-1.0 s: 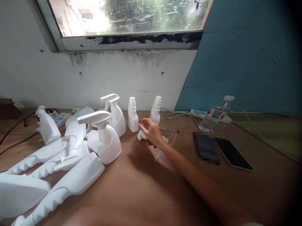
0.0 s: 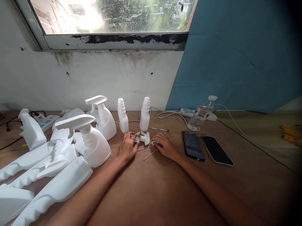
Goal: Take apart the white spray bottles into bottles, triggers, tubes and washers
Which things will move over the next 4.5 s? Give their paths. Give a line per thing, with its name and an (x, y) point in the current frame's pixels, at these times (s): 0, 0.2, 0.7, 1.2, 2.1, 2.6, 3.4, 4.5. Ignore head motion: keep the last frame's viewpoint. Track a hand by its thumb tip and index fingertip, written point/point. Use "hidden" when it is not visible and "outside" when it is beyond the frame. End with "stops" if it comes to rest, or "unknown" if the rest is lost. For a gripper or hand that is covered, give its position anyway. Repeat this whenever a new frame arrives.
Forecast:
white spray trigger: (137, 139) (136, 142) (138, 144) (137, 145) (138, 146) stops
thin translucent dip tube: (144, 149) (144, 149) (144, 149) (144, 149) (144, 149) (144, 149) (144, 149) (161, 112)
small white washer: (153, 143) (154, 143) (143, 139) (138, 143) (139, 142) (139, 142) (139, 142) hidden
left hand: (139, 142)/(139, 136) (140, 143)/(139, 139) (142, 145)/(140, 141) (139, 146)/(138, 139) (138, 147)/(142, 143) (139, 147)/(139, 137) (139, 147)/(141, 142) (138, 147)/(139, 141)
right hand: (155, 142)/(152, 142) (156, 142)/(153, 141) (149, 142)/(145, 141) (142, 148)/(137, 143) (145, 144)/(139, 142) (145, 145)/(139, 141) (144, 146)/(137, 140) (150, 125)/(150, 126)

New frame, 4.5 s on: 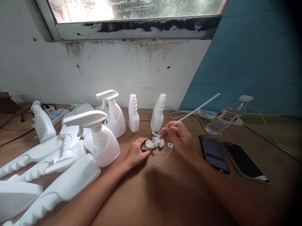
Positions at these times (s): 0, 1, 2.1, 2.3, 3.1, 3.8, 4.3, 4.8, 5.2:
white plastic bottle: (134, 114) (134, 114) (134, 114) (134, 114) (134, 114) (134, 114) (143, 125) (142, 131) (154, 138)
white spray trigger: (149, 145) (148, 145) (146, 146) (149, 147) (155, 157) (176, 160) (225, 146) hidden (186, 109)
thin translucent dip tube: (191, 113) (157, 126) (154, 123) (159, 126) (197, 153) (204, 133) (219, 121) (245, 101) (169, 118)
left hand: (149, 150)/(151, 143) (152, 149)/(152, 143) (151, 148)/(150, 144) (150, 151)/(150, 142) (157, 161)/(157, 144) (143, 101)/(128, 92) (157, 113)/(158, 104) (157, 125)/(163, 113) (163, 132)/(167, 119)
right hand: (168, 127)/(168, 128) (152, 139)/(151, 142) (149, 140)/(147, 142) (153, 146)/(151, 142) (169, 161)/(157, 158) (183, 155)/(178, 153) unknown

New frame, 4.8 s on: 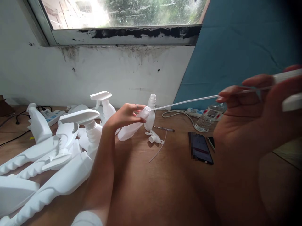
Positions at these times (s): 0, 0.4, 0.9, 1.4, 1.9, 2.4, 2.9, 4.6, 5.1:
white plastic bottle: (132, 127) (143, 133) (144, 137) (144, 136) (143, 137) (144, 139) (144, 141) hidden (118, 132)
white spray trigger: (289, 87) (166, 106) (155, 111) (149, 107) (149, 109) (150, 110) (149, 111) hidden (114, 104)
thin translucent dip tube: (208, 98) (154, 115) hidden hidden hidden hidden hidden hidden hidden
left hand: (145, 121)/(151, 111) (150, 127)/(155, 116) (144, 111)/(144, 109) (144, 109)/(153, 101) (152, 107)/(154, 103) (154, 108)/(154, 105) (153, 110)/(153, 107) unknown
right hand: (286, 77)/(273, 72) (153, 110)/(160, 107) (144, 116)/(152, 111) (147, 117)/(146, 112) (147, 116)/(148, 108) (145, 117)/(148, 113) (144, 119)/(148, 112) unknown

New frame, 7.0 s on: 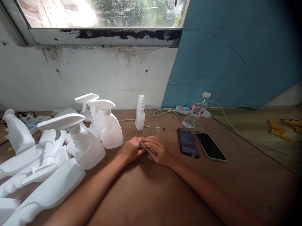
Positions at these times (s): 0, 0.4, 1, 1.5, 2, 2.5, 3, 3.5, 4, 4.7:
thin translucent dip tube: (158, 134) (158, 134) (158, 134) (158, 134) (158, 134) (158, 134) (152, 147) (146, 152) (173, 127) (149, 127)
right hand: (148, 149)/(143, 146) (149, 147)/(145, 143) (150, 146)/(144, 143) (149, 146)/(144, 142) (149, 148)/(141, 141) (161, 141)/(153, 139) (158, 146)/(155, 148) (155, 148)/(152, 150) (151, 135)/(150, 134) (143, 137)/(144, 141)

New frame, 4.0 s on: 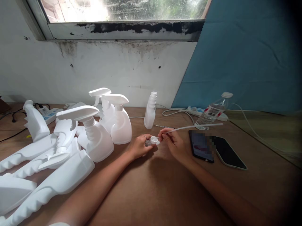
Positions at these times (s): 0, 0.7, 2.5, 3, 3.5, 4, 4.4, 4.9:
white plastic bottle: (151, 111) (151, 111) (153, 114) (156, 117) (163, 121) (161, 119) (159, 129) (156, 131)
white spray trigger: (153, 141) (152, 141) hidden hidden hidden (177, 107) (162, 100) (157, 102)
thin translucent dip tube: (190, 127) (161, 126) hidden hidden hidden hidden hidden hidden
left hand: (155, 146)/(155, 139) (155, 145)/(155, 139) (145, 123)/(146, 114) (144, 124)/(147, 115) (149, 125)/(154, 117) (156, 131)/(157, 121) (157, 139)/(157, 126) (162, 113)/(155, 98)
right hand: (163, 134)/(161, 133) (154, 135)/(154, 139) unknown

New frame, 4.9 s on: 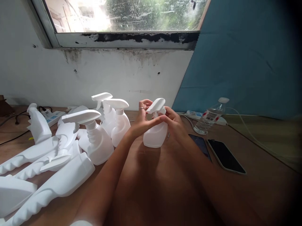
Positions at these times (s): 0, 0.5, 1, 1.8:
white plastic bottle: (155, 134) (150, 139) (149, 141) (150, 142)
left hand: (162, 117)/(155, 103) (161, 109)/(157, 107) (159, 110)/(155, 109) (163, 112)/(155, 114)
right hand: (160, 113)/(158, 111) (153, 122)/(149, 120) (154, 120)/(151, 120) (153, 122)/(151, 115)

